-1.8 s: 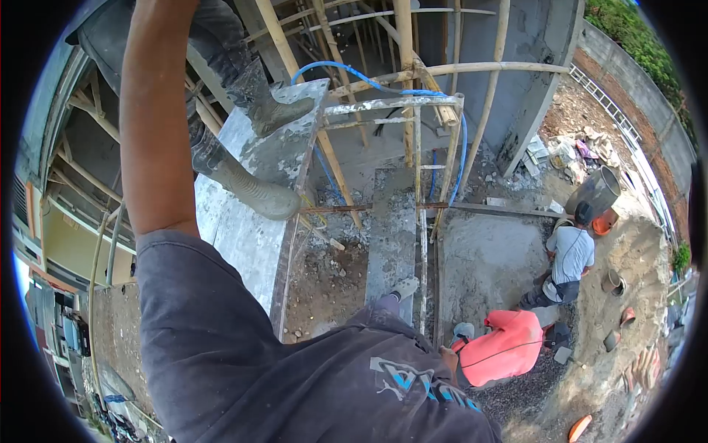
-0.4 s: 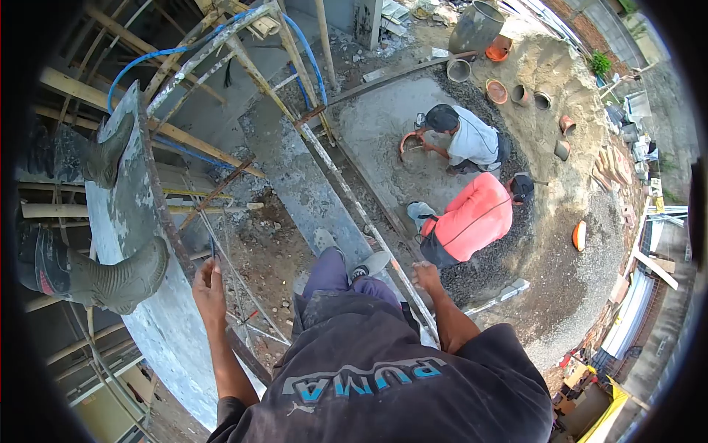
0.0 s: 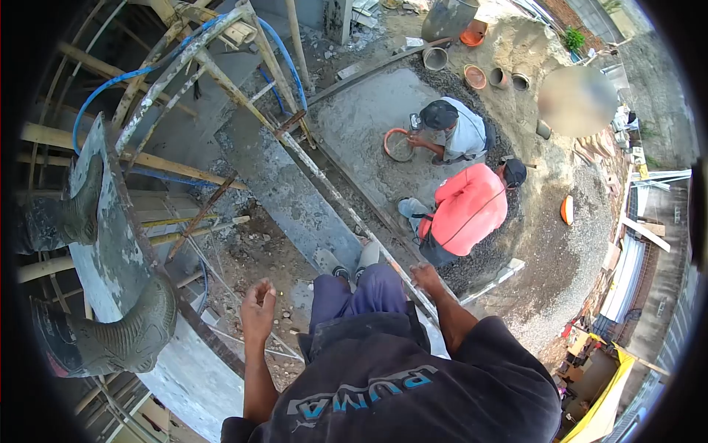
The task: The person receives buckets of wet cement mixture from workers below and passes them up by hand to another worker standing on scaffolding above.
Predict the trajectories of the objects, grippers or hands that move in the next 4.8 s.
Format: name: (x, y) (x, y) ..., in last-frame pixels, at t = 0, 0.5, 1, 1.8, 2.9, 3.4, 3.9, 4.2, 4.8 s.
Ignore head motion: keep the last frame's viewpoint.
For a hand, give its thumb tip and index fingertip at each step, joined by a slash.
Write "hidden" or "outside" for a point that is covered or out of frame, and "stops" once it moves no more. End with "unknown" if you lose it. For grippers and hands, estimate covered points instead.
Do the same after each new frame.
orange bucket with yellow handle: (399, 145) (399, 145) (401, 149) (352, 229) hidden hidden hidden hidden hidden
left hand: (271, 291)/(266, 283) (295, 323)/(294, 322) (287, 344)/(291, 342) (291, 277)/(297, 281) unknown
right hand: (411, 268)/(412, 273) (390, 171)/(391, 179) (407, 128)/(405, 133) (319, 211)/(331, 218) unknown

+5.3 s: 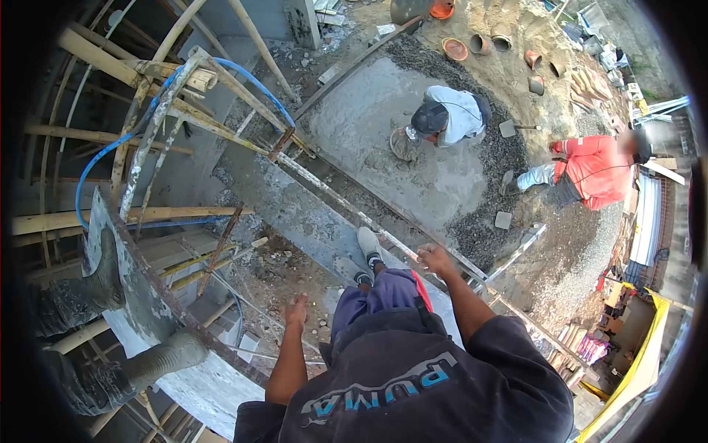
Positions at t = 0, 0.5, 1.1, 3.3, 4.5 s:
left hand: (306, 296)/(306, 301) (316, 314)/(316, 318) (318, 336)/(320, 340) (113, 298)/(133, 244) (289, 282)/(287, 283)
right hand: (419, 251)/(417, 251) (401, 205)/(404, 207) (410, 145)/(410, 150) unknown

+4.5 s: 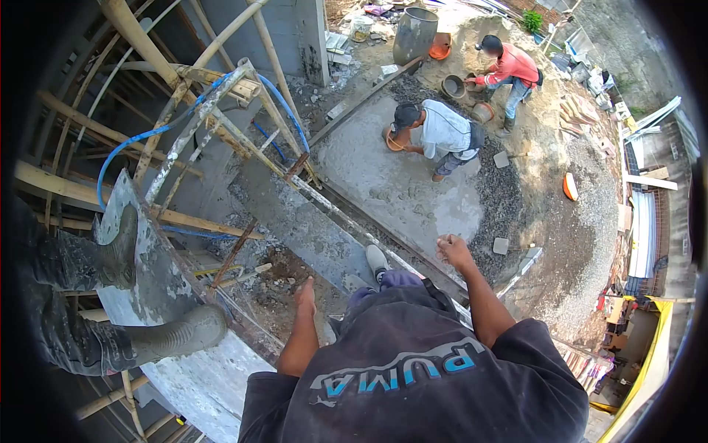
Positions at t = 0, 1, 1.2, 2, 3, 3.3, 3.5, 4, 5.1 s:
orange bucket with yellow handle: (395, 138) (395, 138) (395, 138) (404, 162) (377, 242) (313, 233) (221, 149) hidden hidden
left hand: (309, 277)/(305, 283) (332, 282)/(325, 287) (327, 302)/(324, 309) (324, 332)/(323, 337) (356, 266)/(374, 260) (297, 312)/(322, 257) (216, 335)/(234, 255) unknown
right hand: (439, 242)/(439, 245) (466, 270)/(464, 272) (453, 268)/(452, 272) (423, 177)/(427, 180) (401, 242)/(418, 247) unknown

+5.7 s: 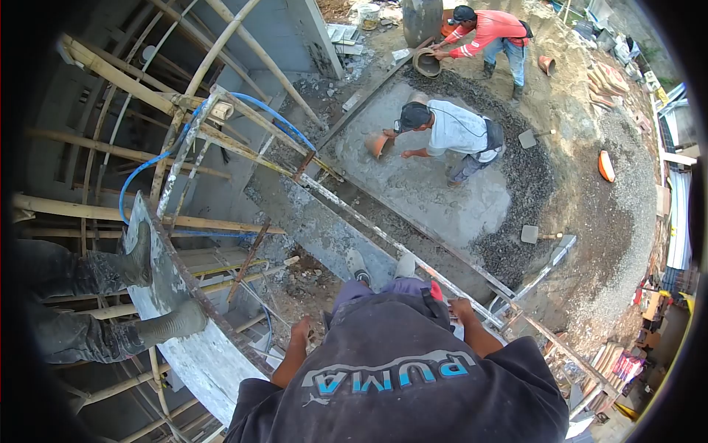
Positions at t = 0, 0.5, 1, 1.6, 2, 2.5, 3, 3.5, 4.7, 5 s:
cement-coated orange bucket with wire handle: (378, 145) (378, 145) (378, 145) (384, 176) (361, 189) (259, 266) (108, 389) hidden hidden hidden
cement-coated orange bucket with wire handle: (418, 100) (418, 100) (418, 100) (418, 100) (418, 100) (418, 100) (418, 100) (418, 100) (418, 100) (401, 209)
left hand: (307, 314)/(309, 320) (310, 270)/(312, 276) (321, 301)/(321, 305) (320, 311)/(321, 316) (323, 297)/(326, 301) (313, 273)/(330, 260) (181, 335)/(184, 286) (83, 257)/(92, 216) (341, 327)/(340, 331) (341, 329)/(342, 334)
right hand: (448, 299)/(448, 301) (455, 247)/(455, 249) (421, 237)/(421, 241) (421, 196)/(418, 199) (399, 214)/(398, 219) (269, 274)/(287, 276) unknown

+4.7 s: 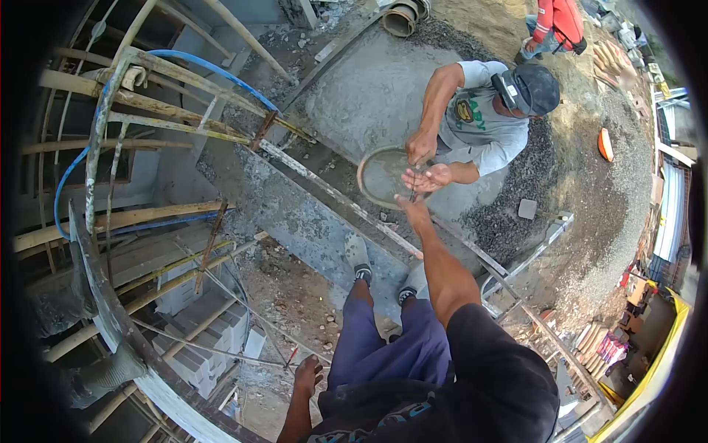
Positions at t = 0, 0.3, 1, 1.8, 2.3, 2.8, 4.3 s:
cement-coated orange bucket with wire handle: (387, 177) (389, 194) (369, 397) hidden hidden hidden hidden
cement-coated brown bucket with wire handle: hidden hidden hidden hidden (320, 206) (320, 206) (397, 181)
left hand: (314, 358)/(313, 357) (315, 357)/(317, 358) (354, 336)/(370, 334) unknown
right hand: (404, 197)/(413, 193) (413, 206)/(412, 206) (397, 385)/(415, 389) unknown

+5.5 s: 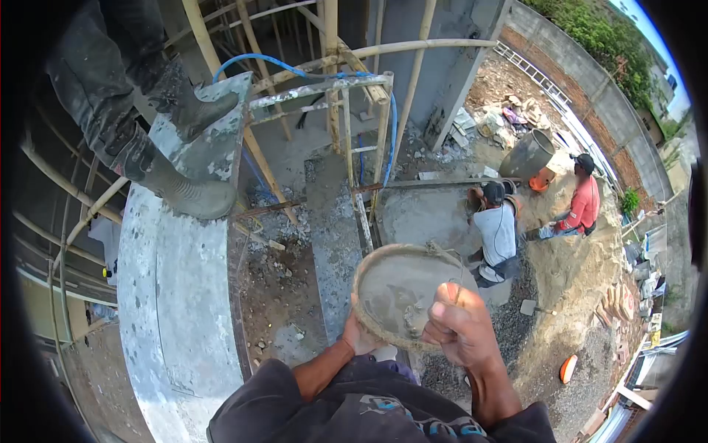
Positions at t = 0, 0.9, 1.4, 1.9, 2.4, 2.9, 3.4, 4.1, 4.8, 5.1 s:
cement-coated brown bucket with wire handle: (413, 296) outside hidden hidden hidden hidden hidden hidden hidden hidden
left hand: (354, 295)/(388, 295) (256, 12)/(305, 5) (318, 304)/(310, 309) (345, 300)/(334, 301) (345, 309)/(339, 311) (329, 313)/(324, 316) (342, 307)/(336, 310) (345, 300)/(339, 301) (321, 325)/(314, 331) (317, 323)/(311, 329)

